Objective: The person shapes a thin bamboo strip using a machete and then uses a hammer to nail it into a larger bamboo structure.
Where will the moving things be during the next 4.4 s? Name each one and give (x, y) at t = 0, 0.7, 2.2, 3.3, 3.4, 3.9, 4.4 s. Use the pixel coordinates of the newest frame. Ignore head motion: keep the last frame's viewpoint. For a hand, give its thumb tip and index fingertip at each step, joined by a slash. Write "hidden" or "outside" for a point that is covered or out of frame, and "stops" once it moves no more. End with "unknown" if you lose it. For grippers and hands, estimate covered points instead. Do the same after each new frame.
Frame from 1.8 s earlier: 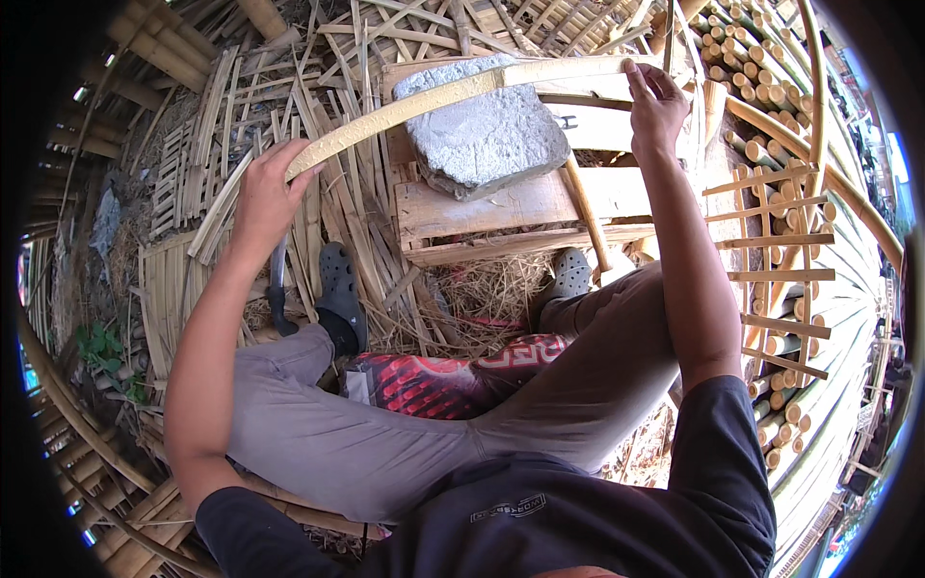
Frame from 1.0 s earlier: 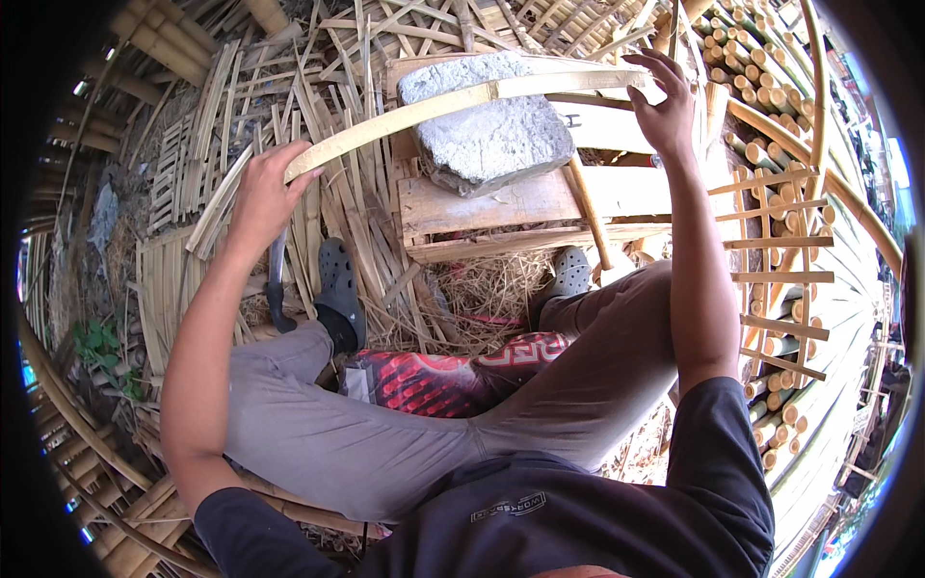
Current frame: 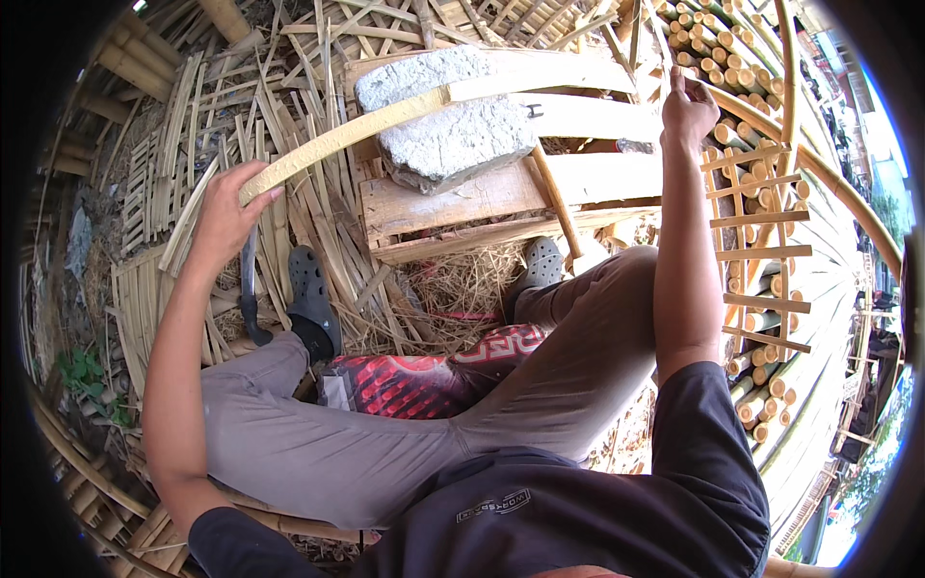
wide pale bamboo strip: (425, 104) (414, 98) (398, 108) (373, 116) (371, 117) (382, 129) (380, 126)
left hand: (272, 190)/(264, 174) (267, 188)/(258, 171) (274, 177)/(269, 157) (230, 179)/(221, 176) (239, 183)/(227, 185) (263, 224)/(256, 229) (285, 205)/(283, 207)
right hand: (671, 68)/(669, 79) (578, 67)/(569, 81) (478, 133)/(483, 71) (471, 135)/(469, 87) (471, 134)/(469, 88) (477, 130)/(474, 88) (476, 111)/(480, 67)

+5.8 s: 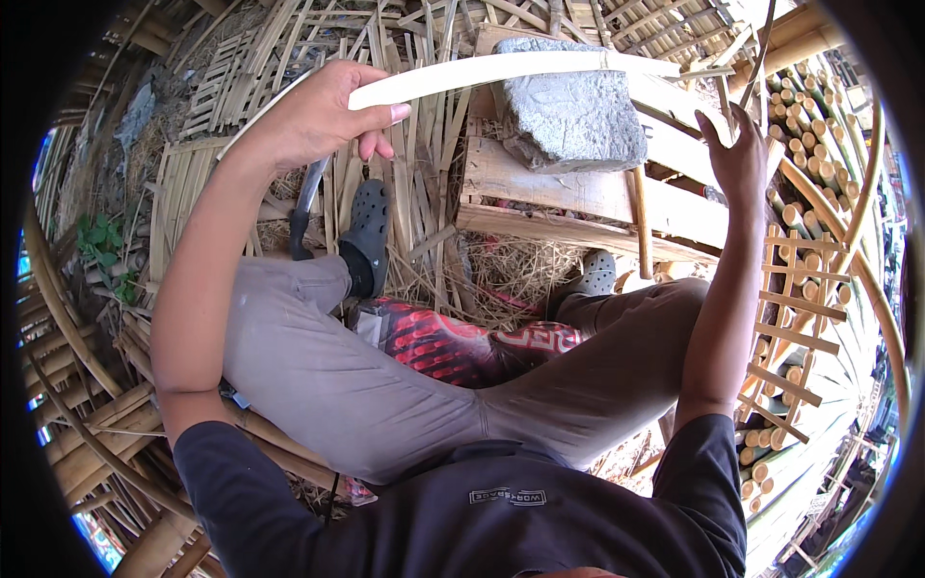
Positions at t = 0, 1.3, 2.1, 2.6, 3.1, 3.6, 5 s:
wide pale bamboo strip: (532, 62) (551, 112) (556, 94) (601, 67) (429, 7) outside (566, 145)
left hand: (410, 113)/(406, 114) (484, 158)/(476, 159) (470, 143)/(460, 153) (452, 125)/(450, 129) (384, 61)/(386, 69) (399, 75)/(396, 80) (484, 165)/(472, 155)
right hand: (698, 110)/(724, 103) (567, 131)/(574, 124) (591, 115)/(600, 109) (718, 96)/(722, 98) (739, 126)/(740, 124) (538, 240)/(531, 218) (611, 105)/(617, 101)

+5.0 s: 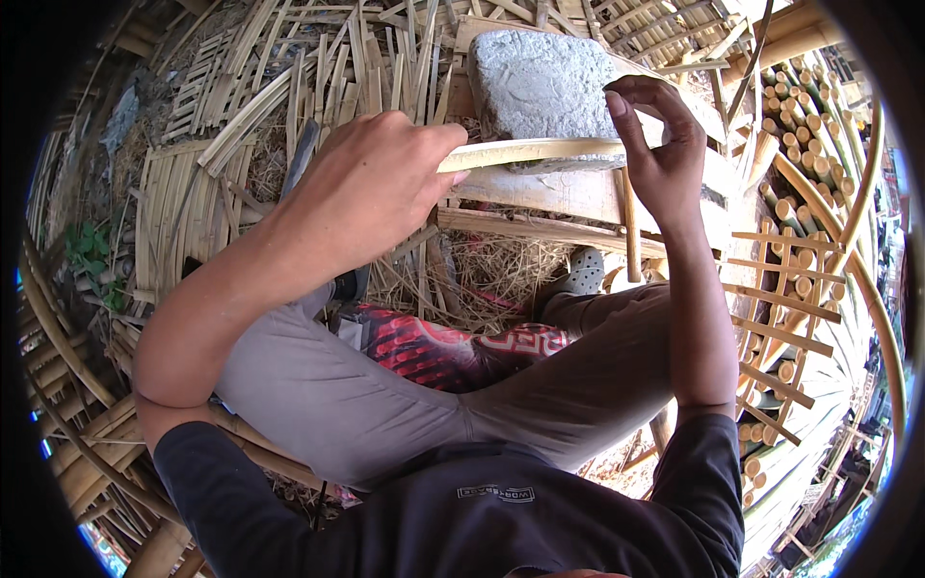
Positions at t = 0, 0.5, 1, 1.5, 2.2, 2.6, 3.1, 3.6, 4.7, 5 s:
wide pale bamboo strip: (549, 149) (538, 162) (541, 159) (537, 161) (527, 165) (524, 167) (521, 168) (526, 167) (518, 165) (517, 166)
left hand: (459, 173)/(446, 161) (459, 182)/(450, 168) (458, 181)/(445, 170) (458, 184)/(448, 170) (454, 186)/(446, 173) (458, 188)/(449, 172) (459, 188)/(450, 174) (458, 188)/(449, 172) (450, 189)/(442, 173) (451, 190)/(442, 174)
right hand: (601, 105)/(608, 100) (556, 135)/(570, 135) (564, 155)/(565, 118) (558, 139)/(578, 143) (531, 167)/(539, 145) (537, 148)/(549, 150) (529, 171)/(529, 133) (544, 141)/(567, 144) (531, 150)/(545, 147) (541, 133)/(559, 134)

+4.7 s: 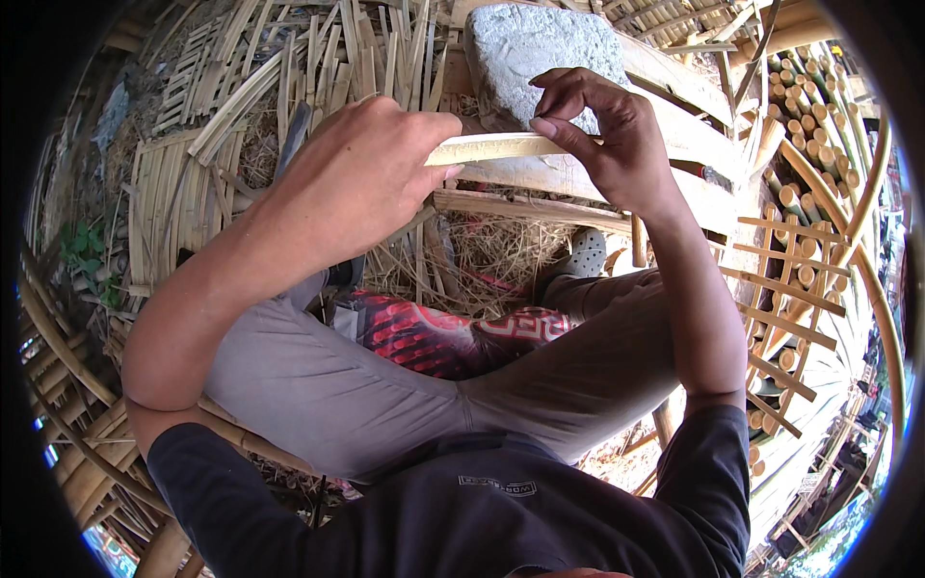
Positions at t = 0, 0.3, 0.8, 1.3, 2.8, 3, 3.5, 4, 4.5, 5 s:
wide pale bamboo strip: (520, 144) (519, 145) (531, 58) (528, 48) (470, 40) (466, 41) (469, 39) (459, 41) (450, 42) (458, 36)
left hand: (447, 170)/(438, 153) (447, 171)/(438, 154) (399, 112)/(396, 114) (355, 106)/(350, 112) (305, 93)/(296, 79) (303, 65)/(300, 73) (294, 57)/(283, 67) (199, 38)/(205, 42) (235, 246)/(223, 237) (278, 241)/(259, 231)
right hand: (535, 128)/(550, 125) (545, 111)/(564, 112) (573, 221)/(569, 198) (550, 255)/(535, 205) (550, 100)/(571, 43) (550, 99)/(571, 42) unknown

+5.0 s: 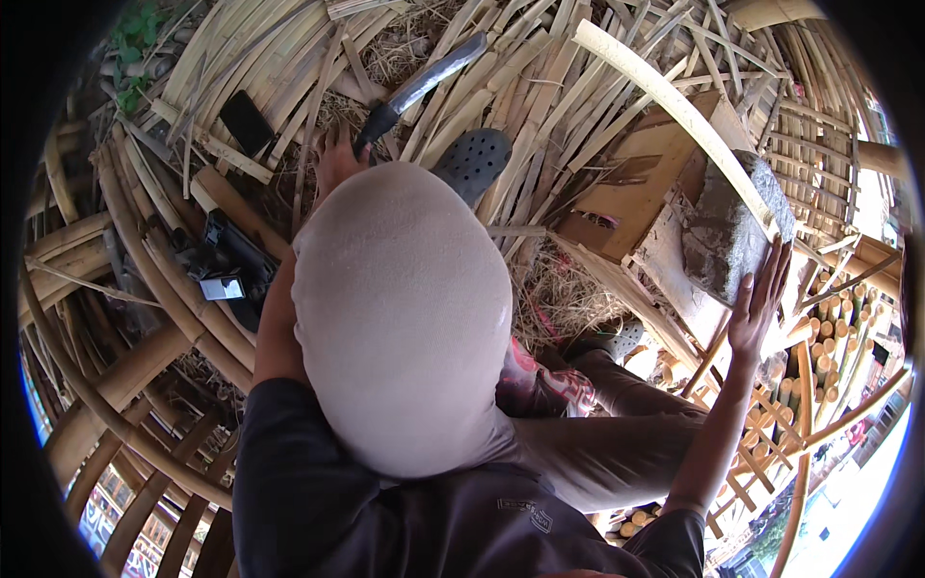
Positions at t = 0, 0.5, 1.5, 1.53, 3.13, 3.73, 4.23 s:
wide pale bamboo strip: (708, 137) (707, 140) (713, 145) (712, 145) (727, 169) (726, 175) hidden
narrow bamboo strip: hidden hidden hidden hidden (731, 312) (675, 289) (672, 296)
left hand: (357, 148)/(344, 124) (353, 159)/(352, 154) (394, 148)/(392, 159) (396, 145)/(393, 156) (768, 314)/(755, 305) (706, 293)/(695, 289) (704, 303)/(690, 296)
right hand: (752, 274)/(778, 238) (750, 273)/(778, 237) (751, 276)/(780, 239) (750, 276)/(779, 239) (723, 246)/(766, 221) (735, 255)/(767, 229) unknown

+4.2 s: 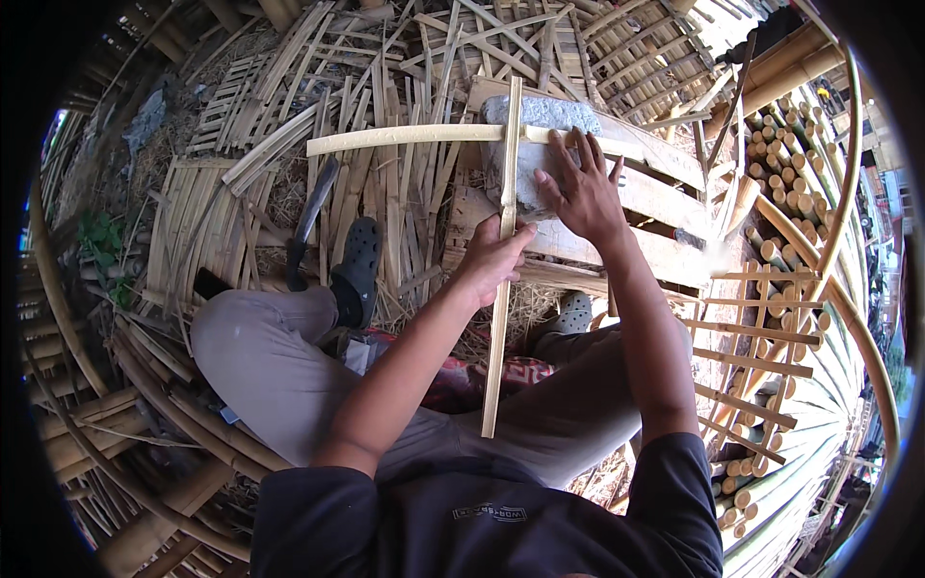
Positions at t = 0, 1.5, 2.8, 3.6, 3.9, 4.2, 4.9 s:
narrow bamboo strip: (506, 243) (535, 330) (542, 271) (540, 272) (535, 285) (557, 275) (567, 271)
left hand: (535, 228)/(527, 233) (788, 194)/(761, 190) (446, 145)/(448, 122) (435, 143)/(438, 123) (434, 142)/(439, 121) (422, 140)/(427, 119) (411, 136)/(413, 118)

